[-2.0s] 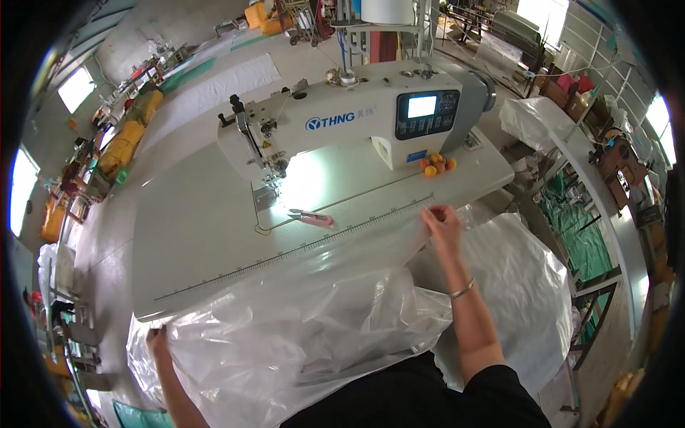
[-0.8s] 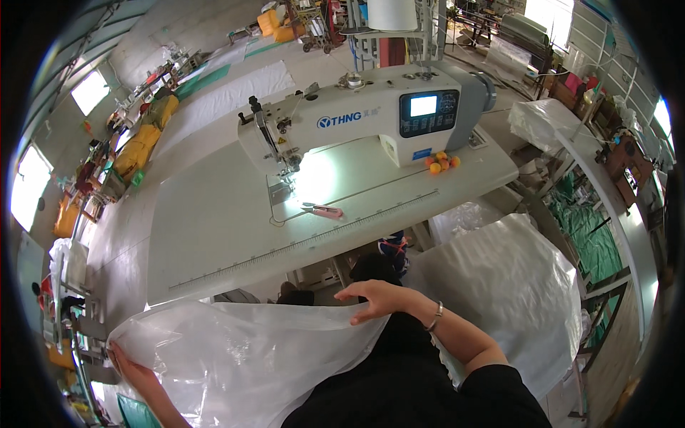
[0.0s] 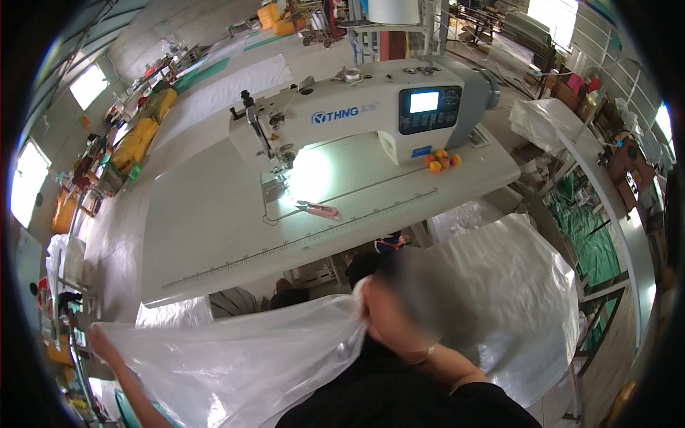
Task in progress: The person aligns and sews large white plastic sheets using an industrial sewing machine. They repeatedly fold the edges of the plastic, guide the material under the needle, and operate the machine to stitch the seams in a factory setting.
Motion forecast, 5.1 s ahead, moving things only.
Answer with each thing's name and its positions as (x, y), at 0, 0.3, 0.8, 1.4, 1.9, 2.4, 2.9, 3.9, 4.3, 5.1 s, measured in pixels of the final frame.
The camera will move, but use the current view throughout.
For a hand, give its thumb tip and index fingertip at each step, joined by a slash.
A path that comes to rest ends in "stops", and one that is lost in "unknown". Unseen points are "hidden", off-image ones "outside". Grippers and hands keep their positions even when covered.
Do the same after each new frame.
large translucent plastic sheet: (241, 353) (279, 334) (282, 326) (279, 321) (282, 322) (282, 322) (289, 310) (288, 307) (280, 316) (277, 320)
left hand: (103, 330)/(101, 329) (163, 305)/(165, 308) (166, 296)/(170, 293) (173, 290)/(174, 293) (175, 288)/(177, 292) (176, 290)/(177, 292) (167, 293)/(172, 291) (163, 294)/(168, 292) (180, 299)/(179, 294) (177, 286)/(179, 288)
right hand: (363, 286)/(361, 289) (423, 226)/(421, 231) (431, 213)/(435, 211) (434, 211)/(438, 209) (439, 212)/(443, 211) (438, 214)/(441, 212) (426, 218)/(433, 221) (420, 215)/(427, 220) (426, 214)/(429, 217) (432, 200)/(438, 201)

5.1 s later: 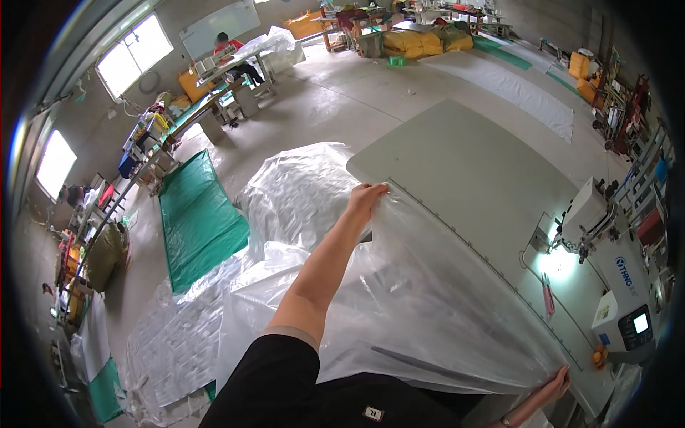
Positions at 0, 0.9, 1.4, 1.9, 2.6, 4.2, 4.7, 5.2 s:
large translucent plastic sheet: (423, 305) (423, 306) (423, 306) (422, 305) (425, 302) (426, 310) (438, 311) (410, 306)
left hand: (386, 186)/(382, 188) (385, 185)/(382, 188) (385, 185)/(382, 189) (383, 185)/(381, 188) (382, 185)/(379, 187) (364, 193)/(367, 184) (365, 176)/(368, 176) (502, 269)/(522, 247)
right hand: (569, 365)/(566, 368) (569, 366)/(565, 370) (568, 366)/(564, 370) (567, 367)/(563, 371) (566, 370)/(562, 372) (561, 367)/(559, 369) (555, 375)/(551, 374) (524, 282)/(527, 277)

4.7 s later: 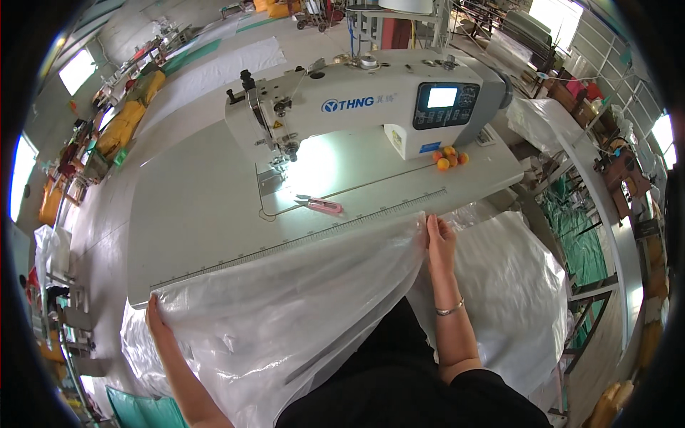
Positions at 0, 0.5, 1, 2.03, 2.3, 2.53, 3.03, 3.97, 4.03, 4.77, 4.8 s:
large translucent plastic sheet: (278, 316) (215, 371) (189, 381) (276, 313) (270, 326) (269, 329) (285, 337) (276, 318) (274, 319) (294, 305) (294, 304)
left hand: (151, 297)/(155, 293) (221, 276)/(213, 243) (84, 248)/(87, 253) (139, 278)/(142, 280) (134, 275)/(139, 276) (133, 279)/(137, 279) (135, 303)/(135, 300) (157, 292)/(161, 294) (156, 293)/(160, 295) (146, 294)/(150, 295) (145, 294)/(150, 296)
right hand: (427, 219)/(424, 221) (246, 258)/(246, 251) (254, 355)/(247, 343) (413, 201)/(399, 194) (432, 311)/(414, 291) (405, 284)/(395, 278) (468, 220)/(464, 225) (451, 200)/(452, 196) (449, 201)/(450, 197) (438, 204)/(444, 207) (438, 204)/(443, 207)

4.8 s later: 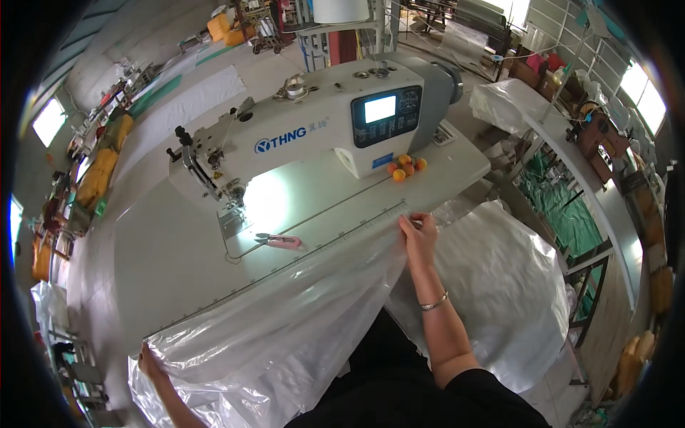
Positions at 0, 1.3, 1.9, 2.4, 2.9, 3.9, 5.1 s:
large translucent plastic sheet: (278, 337) (283, 333) (281, 333) (280, 334) (267, 354) (263, 344) (274, 338)
left hand: (143, 342)/(147, 343) (141, 344)/(145, 342) (141, 345)/(145, 342) (143, 344)/(146, 342) (153, 348)/(154, 344) (153, 337)/(160, 340) (155, 333)/(163, 337)
right hand: (404, 216)/(411, 218) (402, 215)/(410, 221) (401, 215)/(409, 220) (401, 213)/(410, 218) (407, 211)/(413, 215) (412, 199)/(413, 199) unknown

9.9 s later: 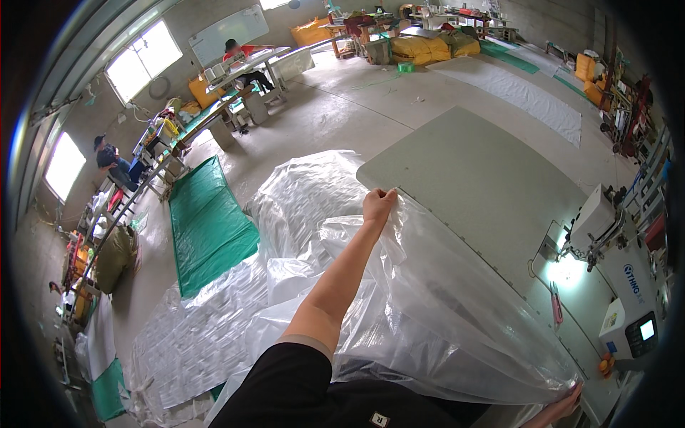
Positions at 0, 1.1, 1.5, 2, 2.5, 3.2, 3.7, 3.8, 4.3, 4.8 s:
left hand: (393, 191)/(388, 200) (393, 190)/(389, 200) (394, 190)/(388, 200) (393, 191)/(388, 200) (393, 190)/(388, 200) (394, 190)/(388, 200) (393, 190)/(388, 200) (393, 190)/(387, 200) (381, 185)/(387, 196) (374, 218)/(378, 219)
right hand: (583, 385)/(581, 383) (584, 384)/(580, 384) (583, 385)/(580, 383) (583, 384)/(580, 385) (584, 384)/(580, 385) (583, 385)/(580, 385) (583, 384)/(579, 385) (583, 384)/(579, 385) (581, 385)/(579, 385) (566, 396)/(564, 393)

